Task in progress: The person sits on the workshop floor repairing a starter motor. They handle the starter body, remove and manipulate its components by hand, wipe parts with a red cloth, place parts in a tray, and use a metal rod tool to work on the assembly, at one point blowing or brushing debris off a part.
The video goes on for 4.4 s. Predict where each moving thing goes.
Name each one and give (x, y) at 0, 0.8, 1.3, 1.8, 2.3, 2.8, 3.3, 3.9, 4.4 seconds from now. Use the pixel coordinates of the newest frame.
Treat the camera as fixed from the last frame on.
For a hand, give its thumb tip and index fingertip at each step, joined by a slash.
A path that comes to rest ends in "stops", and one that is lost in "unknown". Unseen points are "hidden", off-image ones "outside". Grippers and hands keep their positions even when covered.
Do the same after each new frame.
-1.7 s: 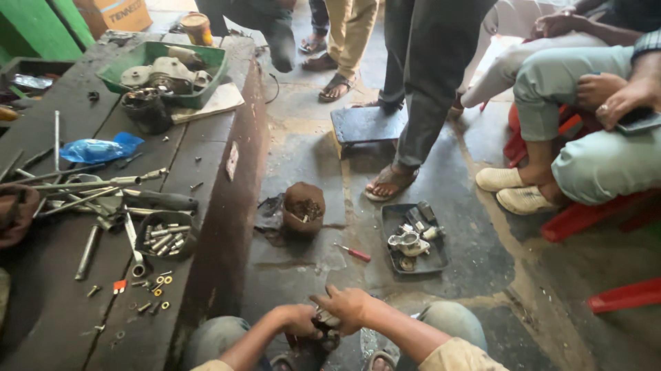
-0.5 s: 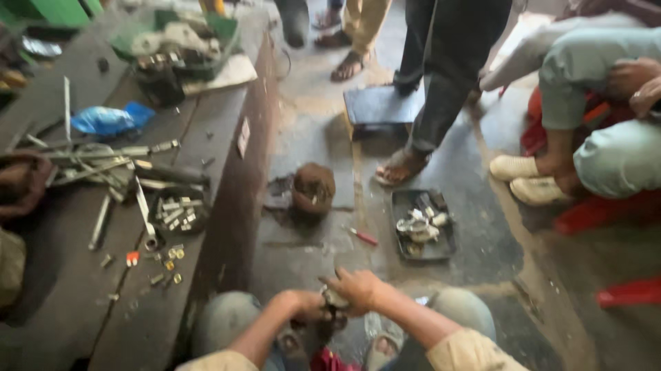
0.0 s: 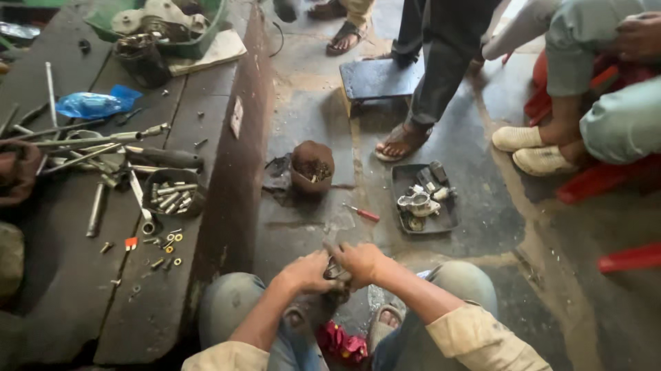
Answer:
starter motor: (335, 276) (342, 286) (330, 287) (331, 286) (336, 282) (335, 289) (341, 292) hidden hidden
clear plastic bag with purple contents: hidden (434, 285) (434, 285) (453, 291) (498, 266) (405, 237) (380, 247) (389, 252) (365, 269)
left hand: (341, 288)/(326, 261) (341, 299)/(355, 265) (338, 304)/(345, 258) (336, 304)/(343, 256) (338, 300)/(339, 254) (335, 302)/(338, 266) (334, 291)/(346, 281) (326, 257)/(338, 231) (370, 271)/(347, 230)
right hand: (346, 289)/(327, 242) (420, 232)/(430, 202) (463, 344)/(469, 345) (442, 286)/(474, 293) (499, 270)/(499, 261) (424, 238)/(447, 213) (402, 246)/(407, 230) (409, 232)/(404, 227) (372, 248)/(386, 238)

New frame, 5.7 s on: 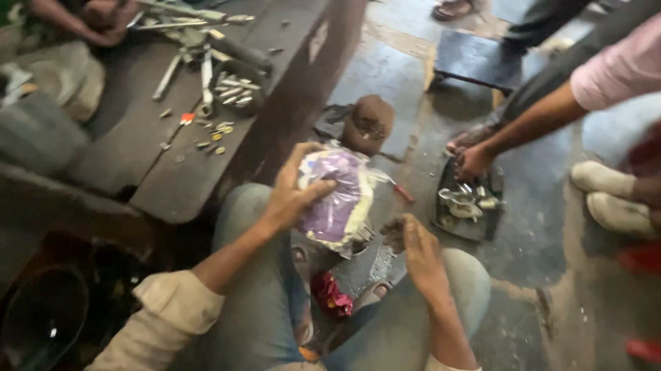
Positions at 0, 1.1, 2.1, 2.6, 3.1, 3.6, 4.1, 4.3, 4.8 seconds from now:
clear plastic bag with purple contents: (337, 196) outside (308, 8) stops
metal T-handle socket wrench: hidden outside outside (447, 81) (453, 264) (445, 270) (445, 278) (441, 286) (443, 289)
left hand: (330, 179)/(319, 145) (382, 157)/(375, 142) (404, 182)/(399, 165) (409, 189)/(408, 169) (263, 92)/(261, 88) (230, 55)/(232, 54) (228, 53)/(231, 54) (229, 62)/(233, 62) (243, 64)/(243, 51)
right hand: (411, 222)/(390, 224) (384, 204)/(384, 200) outside (424, 65)/(424, 69) (466, 217)/(459, 224) (455, 216)/(437, 222) (455, 218)/(438, 222) (456, 224)/(442, 229) (470, 228)/(450, 232)

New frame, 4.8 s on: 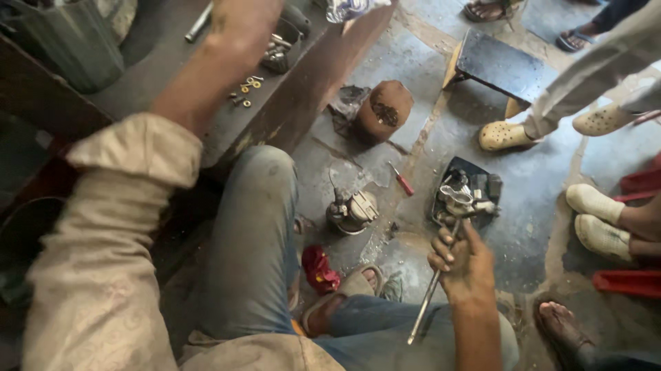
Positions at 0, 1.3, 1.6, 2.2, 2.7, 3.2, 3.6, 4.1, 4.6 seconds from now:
starter motor: (353, 210) (371, 185) (374, 188) (367, 207) (360, 206) (367, 214) (365, 214) stops
metal T-handle socket wrench: (436, 276) hidden hidden (456, 200) (446, 153) (438, 163) (423, 164) (418, 163) (400, 155)
left hand: (281, 21)/(283, 8) (368, 177)/(356, 170) (365, 179)/(361, 173) (365, 189)/(358, 187) (365, 192)/(354, 185) (363, 196)/(355, 191) (362, 198)/(355, 191) (365, 195)/(355, 188) (379, 211)/(355, 185)

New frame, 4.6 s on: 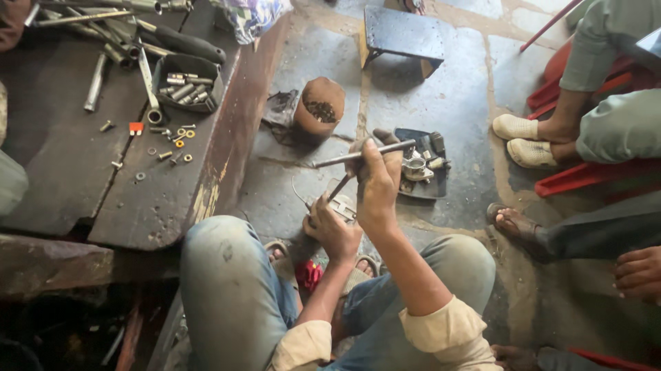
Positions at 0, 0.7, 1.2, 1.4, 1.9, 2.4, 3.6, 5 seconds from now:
starter motor: (337, 213) (333, 213) (341, 211) (342, 210) (320, 215) (340, 214) (340, 210) (341, 219)
metal T-handle socket wrench: (364, 155) (360, 156) (366, 163) (355, 162) (373, 172) (364, 158) (367, 156) (389, 176)
left hand: (355, 208)/(325, 194) (363, 209)/(327, 194) (362, 212)/(331, 194) (362, 210)/(330, 193) (357, 213)/(328, 195) (360, 214)/(331, 196) (358, 206)/(331, 191) (356, 220)/(349, 214)
right hand: (373, 143)/(375, 133) (361, 143)/(360, 152) (345, 171)/(334, 163) (341, 143)/(339, 133) (352, 185)/(363, 158) (373, 137)/(361, 134) (373, 139)/(351, 159) (395, 161)/(380, 164)

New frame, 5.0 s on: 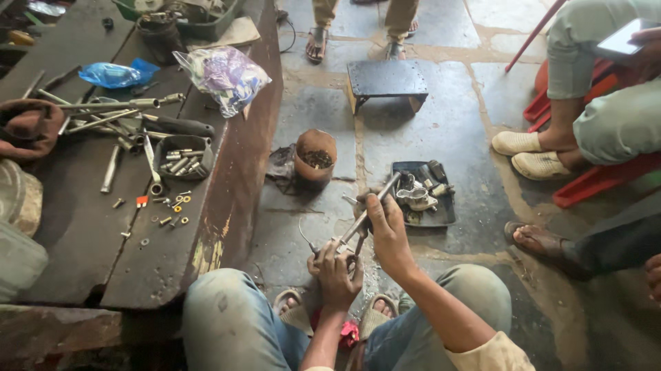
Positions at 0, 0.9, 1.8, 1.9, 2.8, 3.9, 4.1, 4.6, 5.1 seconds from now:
metal T-handle socket wrench: (370, 211) (378, 219) (381, 257) (363, 244) (386, 220) (375, 203) (377, 198) (377, 200) (373, 212)
left hand: (357, 259)/(348, 254) (364, 248)/(331, 231) (373, 251)/(353, 232) (376, 254)/(352, 236) (365, 251)/(339, 233) stops
right hand: (372, 197)/(360, 202) (365, 207)/(371, 196) (366, 276)/(349, 272) (361, 253)/(350, 247) (389, 208)/(365, 217) (387, 200)/(371, 205) (367, 211)/(363, 205) (361, 215)/(362, 213) (370, 207)/(360, 220)

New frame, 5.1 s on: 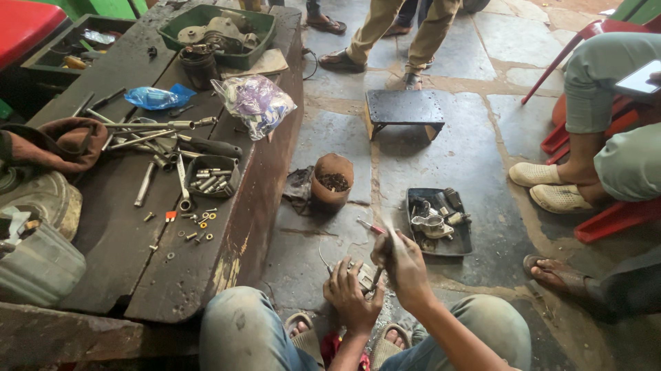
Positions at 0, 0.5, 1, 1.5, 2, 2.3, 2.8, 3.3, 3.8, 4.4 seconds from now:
starter motor: (359, 278) (345, 282) (341, 288) (339, 285) (340, 285) (348, 282) (345, 288) (357, 285) (352, 285) (351, 280)
metal T-handle socket wrench: (393, 239) (402, 222) (372, 250) (379, 241) (381, 240) (390, 225) (404, 209) (360, 204) (345, 217) (351, 217)
left hand: (379, 278)/(358, 262) (381, 276)/(380, 258) (375, 279)/(373, 268) (377, 279)/(372, 270) (383, 284)/(364, 259) (377, 288)/(368, 273) (381, 279)/(370, 276) (352, 262)/(347, 264) (348, 270)/(340, 265) (350, 262)/(340, 260)
right hand: (389, 234)/(378, 247) (382, 242)/(379, 238) (366, 266)/(367, 260) (373, 256)/(371, 253) (371, 253)/(370, 251) (376, 262)/(379, 258) (378, 268)/(380, 266) (348, 248)/(349, 244) (343, 261)/(344, 258) (349, 247)/(348, 231)

